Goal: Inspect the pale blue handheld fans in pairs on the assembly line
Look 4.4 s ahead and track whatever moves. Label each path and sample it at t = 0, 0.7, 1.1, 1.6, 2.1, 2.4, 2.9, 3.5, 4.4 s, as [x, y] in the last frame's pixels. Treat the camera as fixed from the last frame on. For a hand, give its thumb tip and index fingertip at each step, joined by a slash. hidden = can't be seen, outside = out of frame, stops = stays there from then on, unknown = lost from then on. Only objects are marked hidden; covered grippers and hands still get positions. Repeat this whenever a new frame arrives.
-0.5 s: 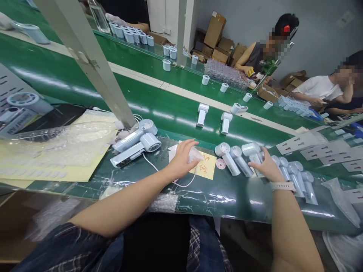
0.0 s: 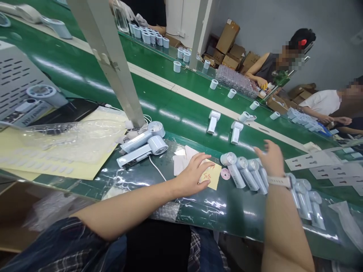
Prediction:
pale blue fan with open handle: [213, 122] [198, 119] [181, 153] [173, 155] [170, 158] [164, 154] [171, 171] [215, 192] [227, 183]
pale blue fan with open handle: [236, 132] [210, 117] [197, 155] [192, 152] [189, 151] [184, 151] [192, 157] [222, 170] [202, 161]
white charging cable: [159, 171] [159, 171] [159, 171] [166, 204] [163, 196] [170, 192] [175, 194] [162, 167] [162, 167]
left hand: [206, 180]/[213, 166] [200, 148]/[204, 143] [187, 141]/[196, 152] [168, 140]/[190, 151] [169, 144]/[190, 155] [160, 133]/[184, 150] [164, 153]/[191, 162] [204, 195]/[210, 179] [202, 175]/[204, 159]
right hand: [254, 147]/[261, 142] [204, 131]/[207, 132] [203, 169]/[204, 157] [184, 189]/[185, 189] [188, 177]/[184, 187] [191, 176]/[187, 185] [197, 176]/[191, 186] [214, 183]/[215, 172] [220, 186]/[217, 177]

